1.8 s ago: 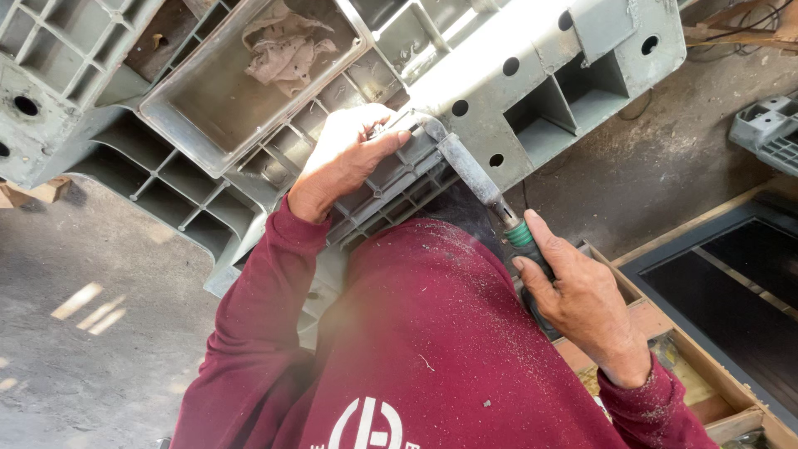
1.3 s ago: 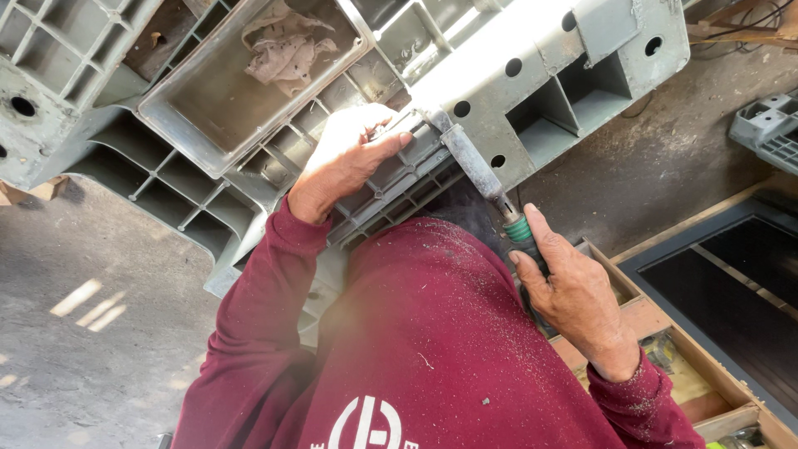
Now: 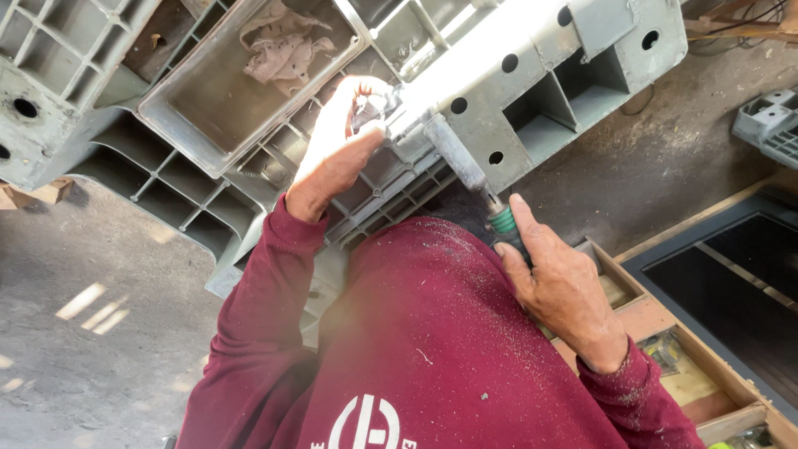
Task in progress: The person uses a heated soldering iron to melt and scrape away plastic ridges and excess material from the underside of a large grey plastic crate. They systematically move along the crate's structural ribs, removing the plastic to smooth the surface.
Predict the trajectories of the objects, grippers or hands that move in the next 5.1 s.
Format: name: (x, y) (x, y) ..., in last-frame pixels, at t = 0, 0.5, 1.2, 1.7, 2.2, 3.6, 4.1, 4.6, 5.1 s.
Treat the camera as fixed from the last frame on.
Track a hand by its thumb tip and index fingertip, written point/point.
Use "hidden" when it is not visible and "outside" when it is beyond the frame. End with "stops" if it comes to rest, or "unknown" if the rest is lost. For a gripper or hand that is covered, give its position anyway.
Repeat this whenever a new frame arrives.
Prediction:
soldering iron with green and black handle: (483, 190) (486, 189) (537, 164) (561, 162) (573, 188) (503, 206) (508, 226) (496, 210) (504, 198)
small grey wad of rag: (369, 112) (373, 115) (360, 121) (364, 102) (370, 164) (381, 128) (370, 128) (366, 125) (375, 125)
left hand: (378, 130)/(385, 97) (391, 131)/(389, 104) (369, 129)/(349, 102) (375, 120)/(364, 112) (380, 172)/(362, 145) (387, 137)/(379, 107) (378, 132)/(366, 100) (377, 134)/(364, 97) (384, 132)/(376, 104)
right hand: (502, 251)/(519, 195) (504, 248)/(521, 193) (583, 212)/(573, 156) (618, 195)/(588, 138) (634, 233)/(609, 176) (525, 259)/(533, 205) (531, 284)/(538, 230) (515, 264)/(524, 213) (526, 255)/(532, 202)

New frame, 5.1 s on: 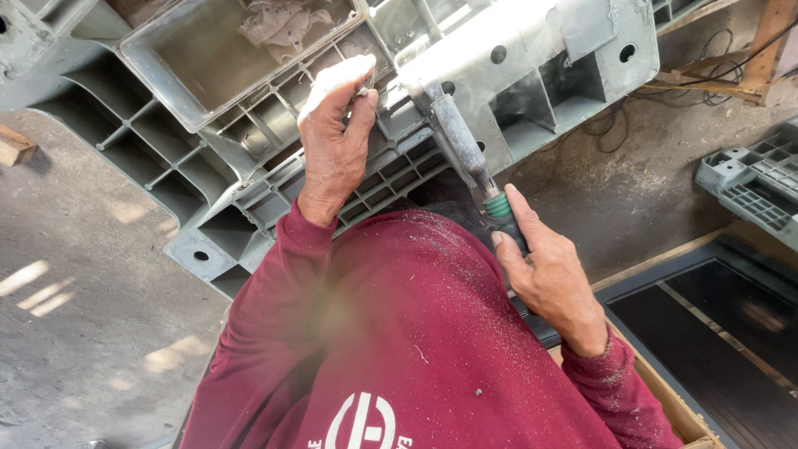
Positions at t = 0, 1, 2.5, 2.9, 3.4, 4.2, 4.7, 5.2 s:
soldering iron with green and black handle: (483, 178) (560, 156) (496, 86) (491, 90) (490, 93) (486, 92) (490, 90) (492, 89)
small grey wad of rag: (363, 87) (420, 53) hidden (439, 107) (421, 104) hidden hidden (449, 143)
left hand: (371, 96)/(366, 67) (421, 74)/(418, 45) (463, 127)/(437, 77) (421, 122)/(427, 82) (412, 108)/(413, 92) (420, 95)/(419, 82) (436, 135)/(437, 115) (446, 158)/(447, 147)
right hand: (499, 237)/(509, 186) (572, 215)/(583, 166) (495, 160)/(505, 105) (491, 164)/(500, 110) (491, 162)/(500, 107) stops

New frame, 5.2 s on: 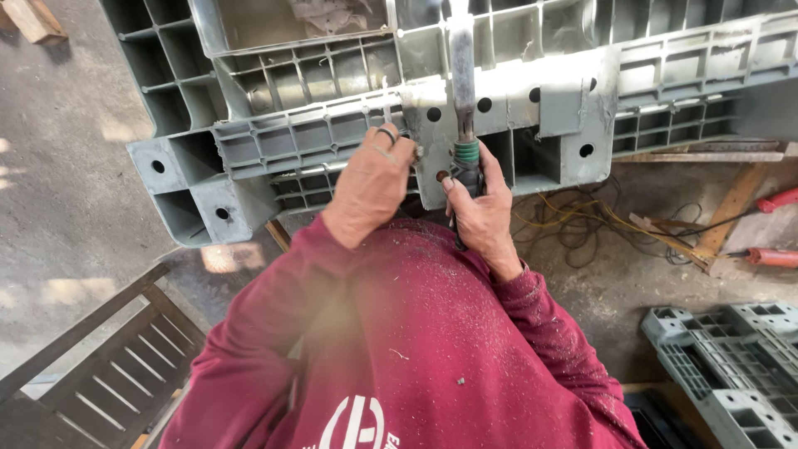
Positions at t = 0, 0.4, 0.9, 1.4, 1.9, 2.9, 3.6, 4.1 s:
soldering iron with green and black handle: (465, 123) (467, 121) (468, 119) (464, 118) (483, 211) (430, 189) (431, 198) (436, 186)
small grey wad of rag: (414, 150) hidden hidden hidden hidden (362, 60) (362, 47) (384, 57)
left hand: (407, 162)/(411, 152) (362, 86)/(359, 84) (375, 97)/(368, 102) (373, 95)/(366, 95) (408, 101)/(393, 82) (378, 68)/(383, 54) (353, 70)/(353, 9) (377, 75)/(378, 66)
right hand: (449, 181)/(469, 139) (448, 176)/(470, 137) (449, 174)/(470, 135) (448, 175)/(469, 135) (479, 267)/(499, 225) (422, 245)/(452, 205) (426, 250)/(453, 210) (430, 241)/(460, 196)

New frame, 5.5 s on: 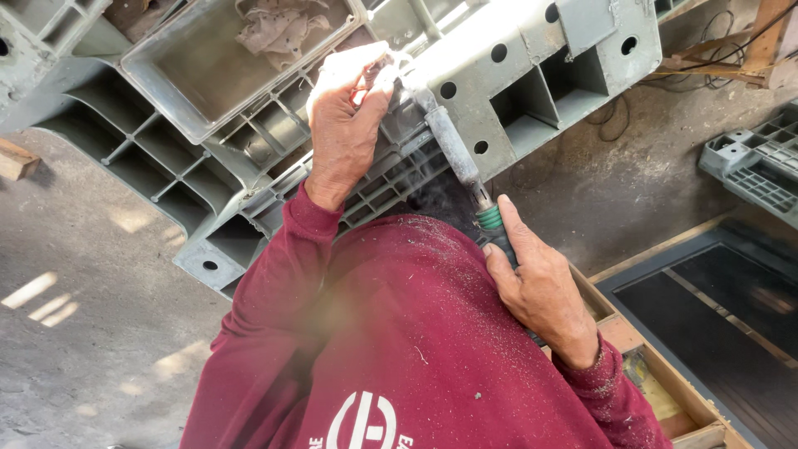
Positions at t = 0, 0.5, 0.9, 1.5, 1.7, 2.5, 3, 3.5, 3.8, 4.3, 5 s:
soldering iron with green and black handle: (478, 190) (522, 182) (543, 166) (550, 152) (549, 138) (546, 127) (553, 101) (568, 107) (538, 132) (406, 210) (326, 281)
small grey wad of rag: (380, 75) (402, 90) (393, 120) (396, 133) (400, 134) (392, 133) (407, 123) (409, 87) (451, 163) (177, 275) (200, 224)
left hand: (384, 90)/(387, 59) (393, 106)/(396, 68) (394, 135)/(389, 103) (404, 147)/(394, 118) (407, 146)/(396, 120) (401, 146)/(384, 115) (413, 136)/(398, 106) (419, 103)/(405, 87) (453, 176)/(441, 166) (187, 259)/(181, 256) (211, 234)/(228, 202)
right hand: (488, 248)/(505, 193) (555, 235)/(552, 177) (593, 214)/(577, 155) (606, 191)/(582, 134) (609, 174)/(582, 116) (605, 162)/(574, 104) (607, 147)/(590, 85) (603, 167)/(594, 113) (582, 200)/(540, 160) (426, 285)/(409, 230) (347, 329)/(344, 283)

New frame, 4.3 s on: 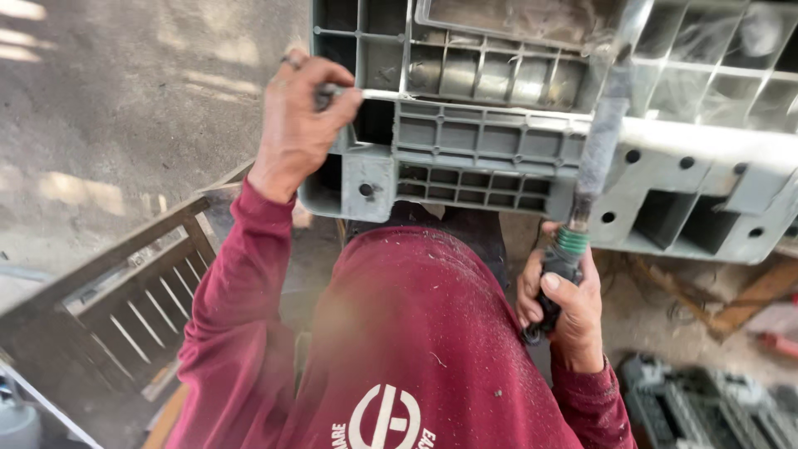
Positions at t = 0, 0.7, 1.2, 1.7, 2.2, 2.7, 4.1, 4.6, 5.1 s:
soldering iron with green and black handle: (581, 208) (424, 214) (419, 211) (416, 207) (414, 207) (416, 211) (388, 252) stops
small grey wad of rag: (328, 95) (370, 76) (373, 76) (374, 70) (374, 63) (367, 66) (372, 83) stops
left hand: (354, 90)/(346, 84) (373, 92)/(410, 82) (373, 96)/(407, 84) (370, 94)/(406, 77) (373, 91)/(395, 68) (371, 92)/(400, 75) (373, 102)/(401, 90) (367, 104)/(397, 86) (374, 124)/(397, 87)
right hand: (549, 280)/(550, 228) (412, 268)/(444, 228) (415, 265)/(439, 227) (410, 261)/(434, 225) (408, 255)/(437, 220) (408, 254)/(438, 229) (377, 300)/(408, 278) (365, 302)/(408, 274) (367, 298)/(408, 274)

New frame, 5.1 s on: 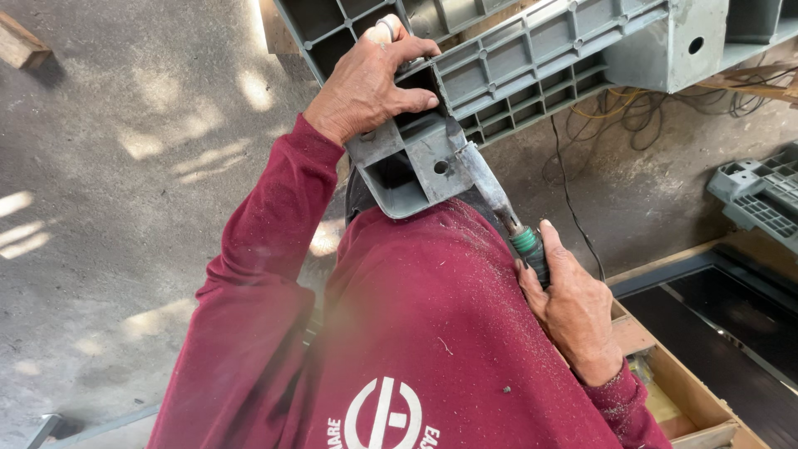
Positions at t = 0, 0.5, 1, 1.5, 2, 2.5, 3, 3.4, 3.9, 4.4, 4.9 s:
soldering iron with green and black handle: (509, 217) (507, 219) (514, 221) (513, 219) (515, 217) (521, 216) (530, 207) (542, 224) (536, 203) (541, 201) (544, 201)
left hand: (433, 103)/(434, 53) (446, 105)/(431, 51) (443, 102)/(432, 51) (427, 103)/(432, 51) (426, 79)/(431, 55) (450, 74)/(440, 48) (449, 65)/(441, 56) (465, 70)/(442, 42) (486, 56)/(454, 51) (480, 59)/(450, 53) (477, 58)/(450, 52)
right hand: (520, 264)/(548, 221) (519, 270)/(543, 224) (530, 273)/(555, 228) (527, 271)/(553, 227) (531, 270)/(557, 225) (539, 259)/(548, 228) (551, 247)/(555, 212) (578, 257)/(540, 249) (574, 228)/(534, 240) (573, 236)/(539, 248) (578, 233)/(540, 251)

